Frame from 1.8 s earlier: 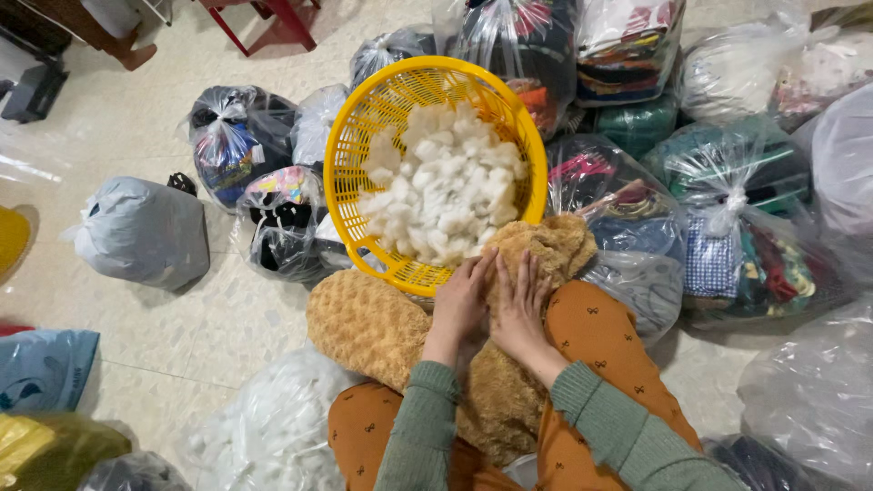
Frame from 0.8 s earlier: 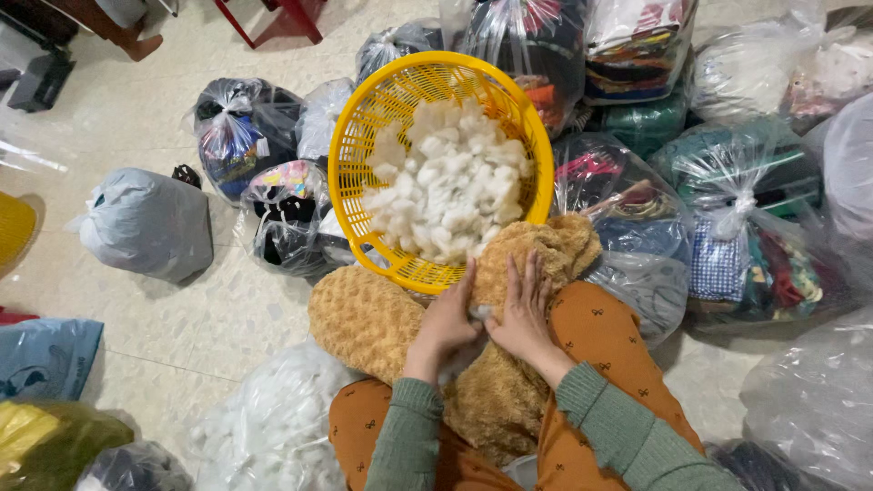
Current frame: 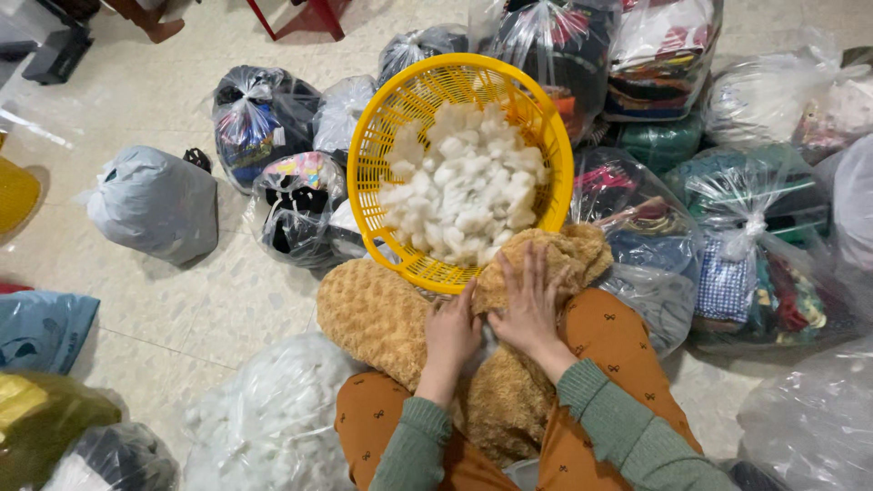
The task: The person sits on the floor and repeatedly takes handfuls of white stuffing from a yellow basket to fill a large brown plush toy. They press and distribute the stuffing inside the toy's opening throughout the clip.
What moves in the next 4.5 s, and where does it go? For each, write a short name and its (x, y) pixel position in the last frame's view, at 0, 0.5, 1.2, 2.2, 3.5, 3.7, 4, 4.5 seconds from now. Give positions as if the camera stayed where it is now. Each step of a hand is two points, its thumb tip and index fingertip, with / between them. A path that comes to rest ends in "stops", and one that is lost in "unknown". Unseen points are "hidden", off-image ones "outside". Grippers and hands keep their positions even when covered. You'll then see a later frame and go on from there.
brown plush toy: (477, 348) (465, 339) (448, 316) (444, 293) (447, 312) stops
handful of white stuffing: hidden hidden hidden (515, 162) (481, 300) (478, 300) hidden hidden
left hand: (478, 316)/(472, 277) (465, 323)/(458, 295) (459, 311)/(456, 292) (466, 295)/(459, 274) (452, 288)/(446, 268) stops
right hand: (490, 314)/(503, 247) (509, 289)/(482, 249) (463, 280)/(458, 246) (507, 176)/(508, 158) (477, 324)/(485, 315) (479, 309)/(479, 275) (486, 274)/(459, 242) (485, 311)/(458, 267)

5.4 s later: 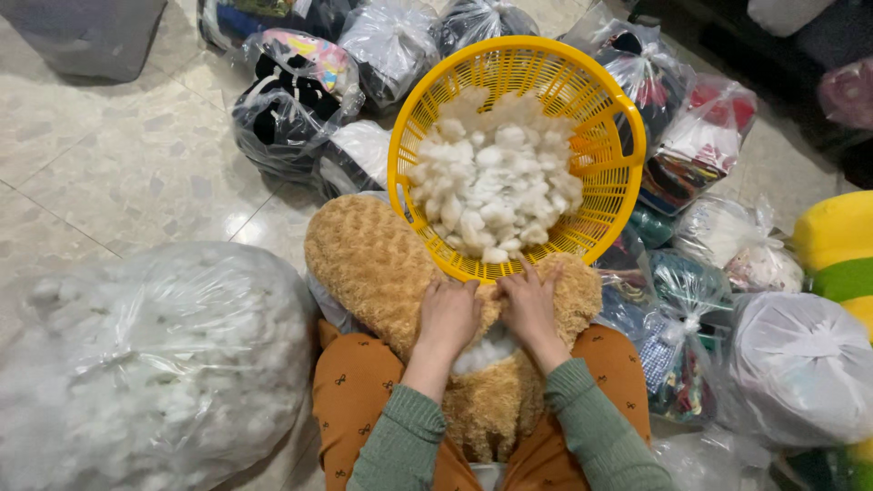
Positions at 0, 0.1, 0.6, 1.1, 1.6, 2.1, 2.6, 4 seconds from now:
brown plush toy: (464, 333) (462, 332) (464, 330) (462, 333) (468, 327) (459, 331) (462, 311) (476, 345)
handful of white stuffing: hidden hidden hidden hidden hidden hidden (497, 207) (524, 299)
left hand: (478, 301)/(474, 284) (479, 303)/(473, 283) (480, 303)/(478, 285) (482, 306)/(480, 288) (478, 296)/(473, 277) (454, 295)/(440, 268) (459, 301)/(444, 268) (501, 306)/(484, 268)
right hand: (508, 303)/(499, 285) (502, 288)/(499, 285) (501, 326)/(514, 284) (508, 300)/(505, 289) (508, 287)/(511, 264) (479, 254)/(501, 221) (468, 238)/(493, 204) (547, 316)/(555, 297)

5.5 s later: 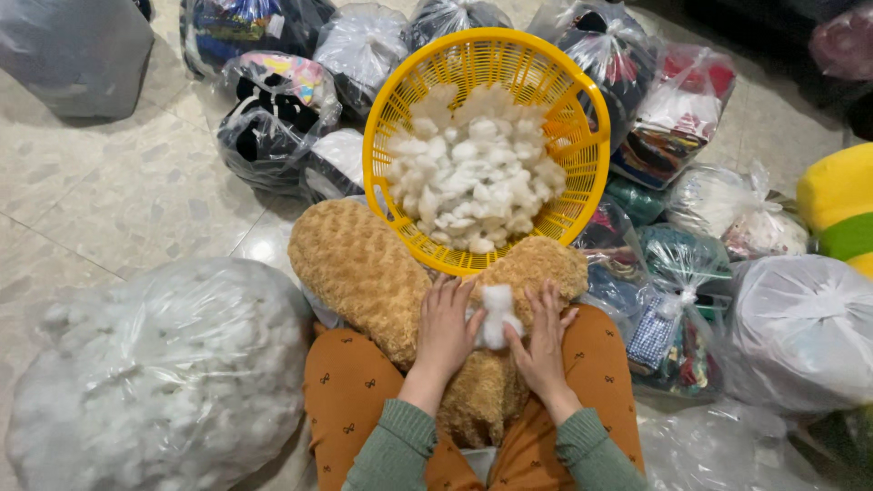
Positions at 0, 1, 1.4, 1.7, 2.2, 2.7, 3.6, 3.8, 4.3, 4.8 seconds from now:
handful of white stuffing: (496, 314) (485, 324) (484, 323) (476, 323) (483, 324) (487, 313) hidden hidden hidden hidden
left hand: (483, 313)/(468, 282) (470, 321)/(457, 270) (470, 307)/(458, 264) (444, 280)/(433, 250) (456, 286)/(445, 257) (459, 288)/(449, 257) (454, 292)/(452, 259) (454, 295)/(452, 261) (459, 298)/(453, 264) (460, 297)/(456, 268)
right hand: (506, 326)/(530, 288) (490, 337)/(520, 294) (495, 329)/(525, 271) (487, 325)/(513, 275) (510, 317)/(528, 271) (501, 318)/(513, 255) (487, 309)/(500, 263) (491, 313)/(532, 250) (502, 312)/(522, 258) (495, 320)/(523, 259)

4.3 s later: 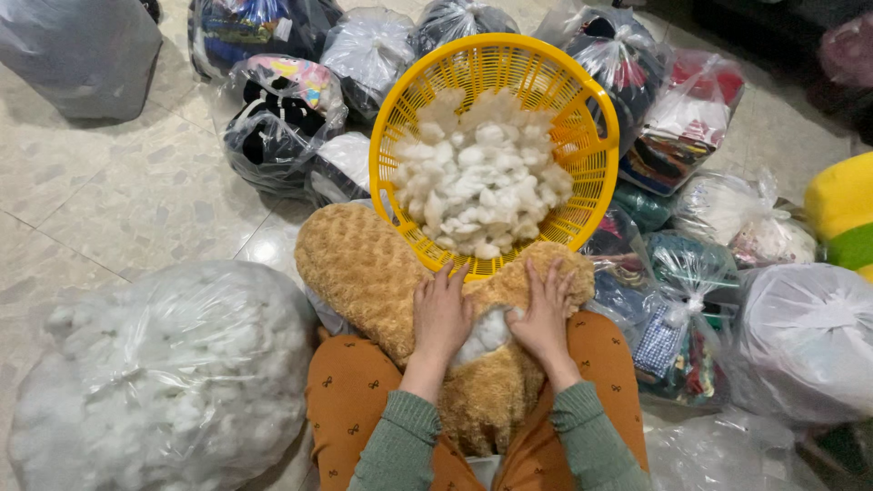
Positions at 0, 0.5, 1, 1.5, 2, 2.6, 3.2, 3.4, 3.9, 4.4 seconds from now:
right hand: (510, 313)/(531, 259) (502, 321)/(532, 260) (492, 328)/(525, 273) (509, 316)/(547, 265) (494, 324)/(533, 272) (516, 318)/(523, 272) (492, 319)/(513, 282) (502, 312)/(512, 281) (499, 313)/(512, 282) (487, 320)/(517, 278)

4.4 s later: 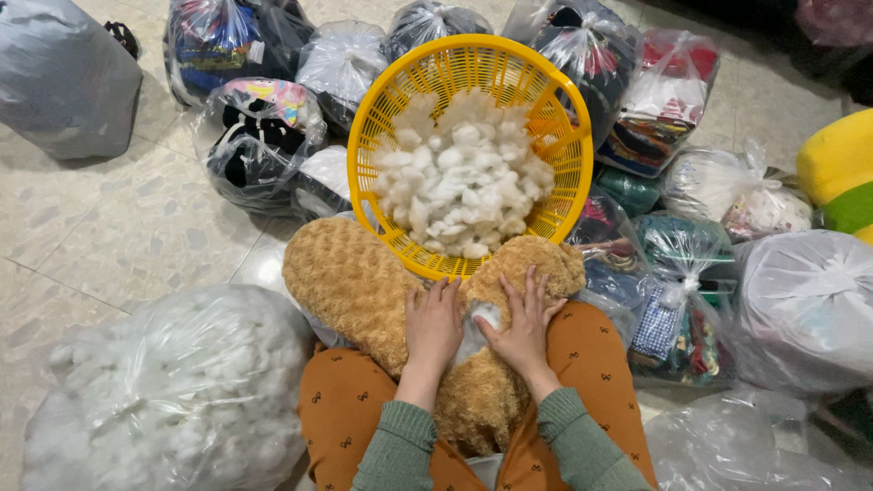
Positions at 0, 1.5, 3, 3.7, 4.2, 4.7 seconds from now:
brown plush toy: (449, 327) (448, 323) (452, 317) (454, 298) (475, 293) (473, 329)
left hand: (454, 304)/(453, 279) (457, 310)/(455, 287) (450, 332)/(449, 312) (462, 296)/(460, 271) (476, 272)/(480, 246) (440, 338)/(443, 310)
right hand: (476, 319)/(501, 274) (488, 317)/(490, 273) (484, 343)/(485, 293) (482, 297)/(472, 274) (481, 289)/(486, 268) (480, 285)/(489, 244)

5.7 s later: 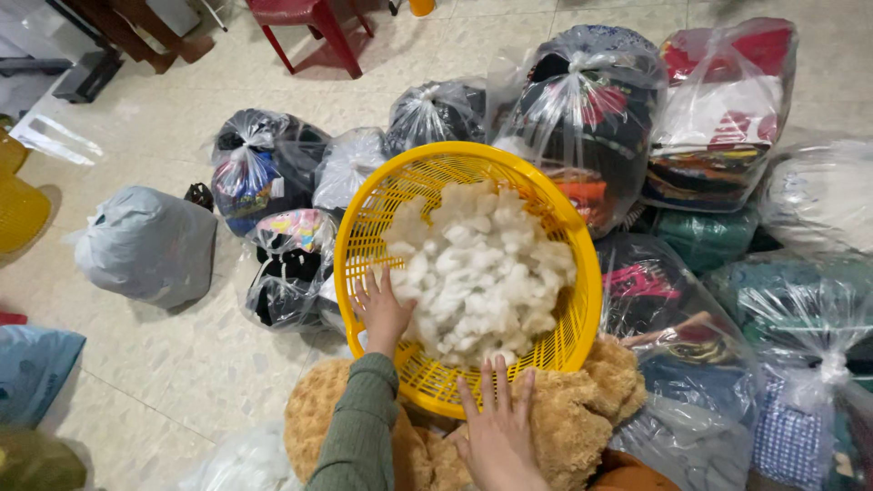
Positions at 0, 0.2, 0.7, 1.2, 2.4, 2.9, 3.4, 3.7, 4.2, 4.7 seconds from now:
brown plush toy: (461, 447) (457, 441) (441, 464) (434, 485) outside (431, 439) (434, 425) (427, 425) (417, 415) (436, 412)
handful of white stuffing: (404, 282) (412, 282) (402, 295) (384, 366) outside (448, 475) (467, 433) (484, 430) (448, 424) (463, 411)
left hand: (415, 302)/(383, 266) (416, 295)/(402, 276) (398, 306)/(390, 290) (370, 380)/(363, 367) outside outside/(449, 464) (478, 463)/(468, 426) (484, 464)/(479, 424) (441, 434)/(445, 386) (460, 409)/(451, 364)
right hand: (452, 438)/(463, 377) (450, 441)/(457, 379) (456, 427)/(472, 373) (457, 420)/(467, 369) (444, 450)/(450, 395) (453, 397)/(459, 348) (462, 381)/(468, 335) (447, 394)/(452, 345) (475, 421)/(461, 351) (469, 406)/(459, 343)

